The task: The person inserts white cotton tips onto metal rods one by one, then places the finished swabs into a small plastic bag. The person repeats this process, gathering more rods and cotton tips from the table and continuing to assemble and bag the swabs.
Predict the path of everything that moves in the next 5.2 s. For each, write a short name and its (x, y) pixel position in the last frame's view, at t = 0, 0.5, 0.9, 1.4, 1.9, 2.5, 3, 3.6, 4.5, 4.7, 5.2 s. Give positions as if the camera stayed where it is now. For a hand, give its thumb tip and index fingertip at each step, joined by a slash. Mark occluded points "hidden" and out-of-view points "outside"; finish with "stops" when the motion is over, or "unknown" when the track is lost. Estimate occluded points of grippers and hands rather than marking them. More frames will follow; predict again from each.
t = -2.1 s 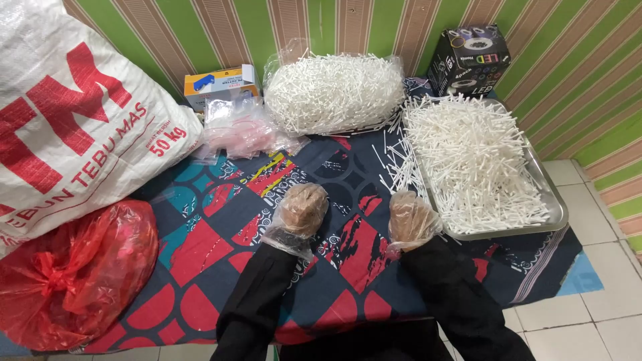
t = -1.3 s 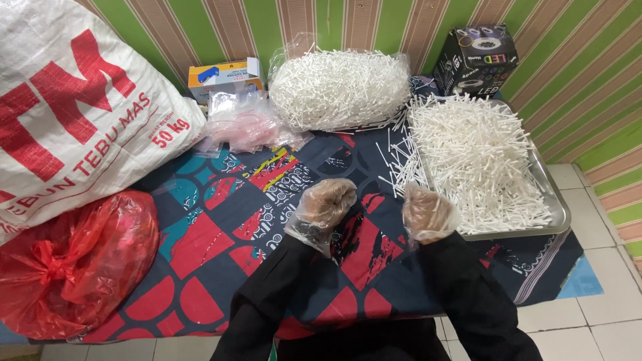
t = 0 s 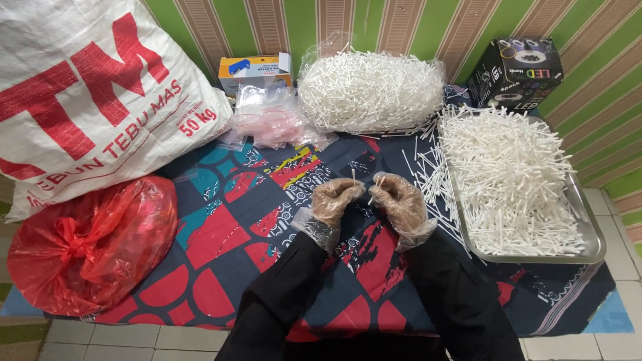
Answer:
small bunch of white cotton swabs: (354, 180) (364, 187) (370, 188) (374, 195) (372, 201) (367, 198) (353, 182) (356, 185) (361, 186) (355, 182) (353, 181)
left hand: (359, 188)/(358, 183) (366, 197)/(365, 192) (369, 201)/(369, 194) (370, 206)/(370, 196) (374, 214)/(373, 204) (369, 210)/(368, 203) (358, 192)/(358, 185) (365, 194)/(364, 186) (362, 197)/(362, 188) (362, 190)/(359, 182) (360, 189)/(359, 183)
right hand: (373, 190)/(375, 180) (368, 195)/(371, 189) (367, 194)/(373, 189) (366, 195)/(371, 188) (376, 190)/(382, 186) (374, 192)/(380, 185) (373, 191)/(379, 186) (359, 203)/(360, 201) (401, 183)/(409, 188) (413, 186)/(418, 191) (417, 210)/(423, 206)

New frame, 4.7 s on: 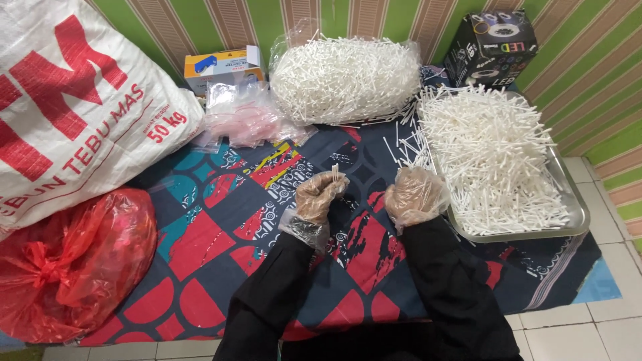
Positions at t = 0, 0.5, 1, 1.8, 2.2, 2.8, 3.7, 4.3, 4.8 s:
small bunch of white cotton swabs: (335, 174) (332, 174) (335, 175) (336, 175) (334, 176) (337, 179) (342, 185) (341, 192) (352, 190)
left hand: (343, 183)/(339, 175) (341, 181)/(339, 176) (346, 183)/(344, 177) (343, 185)/(342, 178) (343, 184)/(342, 178) (348, 188)/(345, 178) (347, 193)/(344, 177) (355, 201)/(355, 183) (354, 202)/(354, 180)
right hand: (394, 173)/(399, 178) (401, 198)/(406, 193) (405, 168)/(411, 176) (394, 173)/(394, 176) (358, 195)/(357, 197) (348, 193)/(343, 187) (356, 197)/(348, 192) (355, 202)/(349, 190) (351, 192)/(355, 172)

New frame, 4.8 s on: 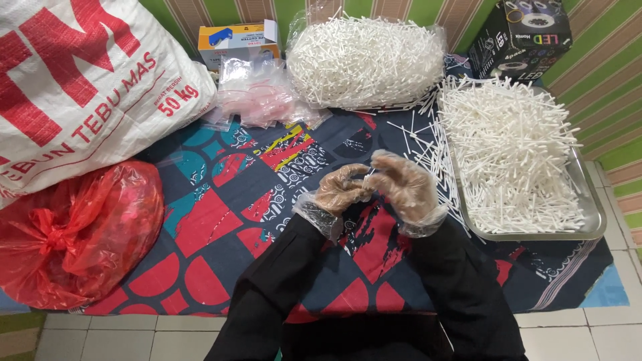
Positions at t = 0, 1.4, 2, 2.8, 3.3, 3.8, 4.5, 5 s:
small bunch of white cotton swabs: (367, 178) (323, 225) (319, 223) (329, 211) hidden hidden hidden hidden
left hand: (366, 191)/(367, 168) (310, 233)/(312, 217) (328, 235)/(323, 220) (325, 224)/(328, 212) (366, 180)/(369, 172) (380, 178)/(375, 168) (379, 183)/(381, 178) (367, 171)/(368, 166)
right hand: (367, 180)/(372, 160) (321, 207)/(321, 201) (327, 220)/(321, 208) (414, 177)/(421, 175) (426, 172)/(425, 175) (379, 176)/(377, 176) (377, 174)/(379, 170) (389, 169)/(385, 161)

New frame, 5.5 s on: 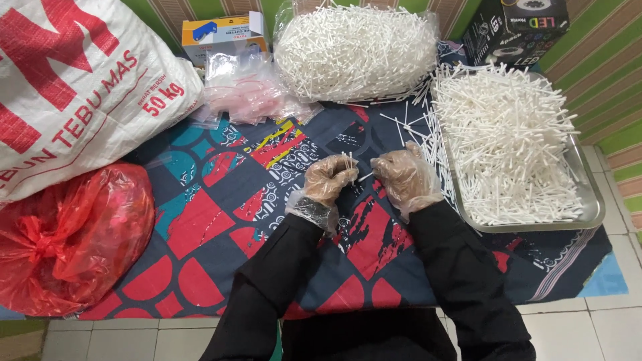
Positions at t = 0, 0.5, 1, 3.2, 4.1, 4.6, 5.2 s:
small bunch of white cotton swabs: (350, 163) (351, 163) (358, 166) (347, 155) (354, 169) (360, 172) (351, 176)
right hand: (374, 170)/(378, 162) (383, 175)/(382, 172) (377, 178)/(373, 171) (387, 167)/(379, 161) (365, 175)/(358, 155) (363, 169)/(360, 149) (354, 178)/(356, 172)

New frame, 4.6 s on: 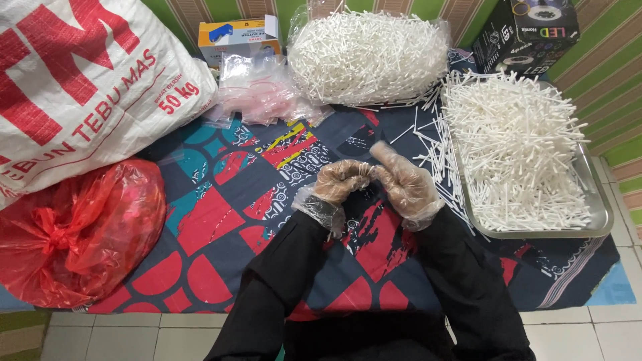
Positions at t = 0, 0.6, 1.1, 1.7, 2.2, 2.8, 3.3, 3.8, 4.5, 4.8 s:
small bunch of white cotton swabs: (370, 173) (361, 177) (358, 180) (328, 221) (328, 217) (328, 216) (327, 216) (330, 211) (333, 204) hidden
left hand: (368, 178)/(371, 170) (364, 184)/(368, 165) (357, 188)/(367, 160) (321, 238)/(313, 217) (324, 239)/(317, 220) (324, 240)/(320, 225) (325, 242)/(320, 225) (343, 221)/(347, 203) (401, 184)/(403, 172) (402, 170)/(399, 158)
right hand: (374, 170)/(371, 151) (364, 179)/(367, 173) (358, 184)/(359, 178) (323, 205)/(320, 201) (333, 221)/(330, 204) (323, 240)/(326, 205) (324, 244)/(329, 200) (429, 173)/(437, 174) (449, 154)/(440, 163) (443, 157)/(441, 166)

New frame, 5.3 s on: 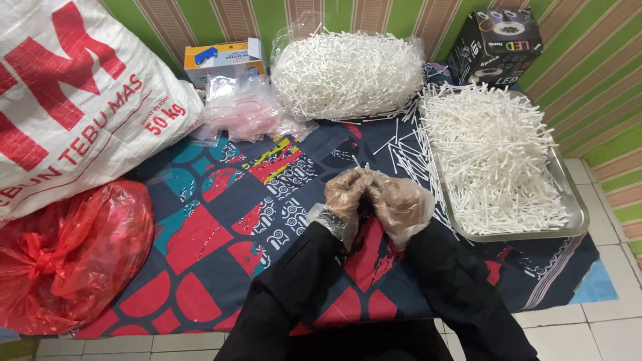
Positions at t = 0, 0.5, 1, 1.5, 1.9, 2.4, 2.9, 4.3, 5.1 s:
small bunch of white cotton swabs: (362, 169) (379, 182) (371, 180) (376, 181) (371, 182) (360, 176) (370, 180) (373, 189) (354, 206)
left hand: (375, 177)/(371, 174) (385, 193)/(387, 185) (378, 185)/(374, 176) (380, 191)/(378, 181) (377, 185)/(374, 178) (365, 178)/(362, 172) (371, 183)/(373, 175) (379, 198)/(381, 187) (339, 213)/(341, 180)
right hand: (378, 182)/(379, 186) (384, 168)/(379, 167) (411, 157)/(414, 150) (381, 175)/(381, 168) (403, 190)/(391, 174) (394, 184)/(397, 188) (396, 194)/(391, 180) (380, 196)/(379, 184) (357, 194)/(356, 191)

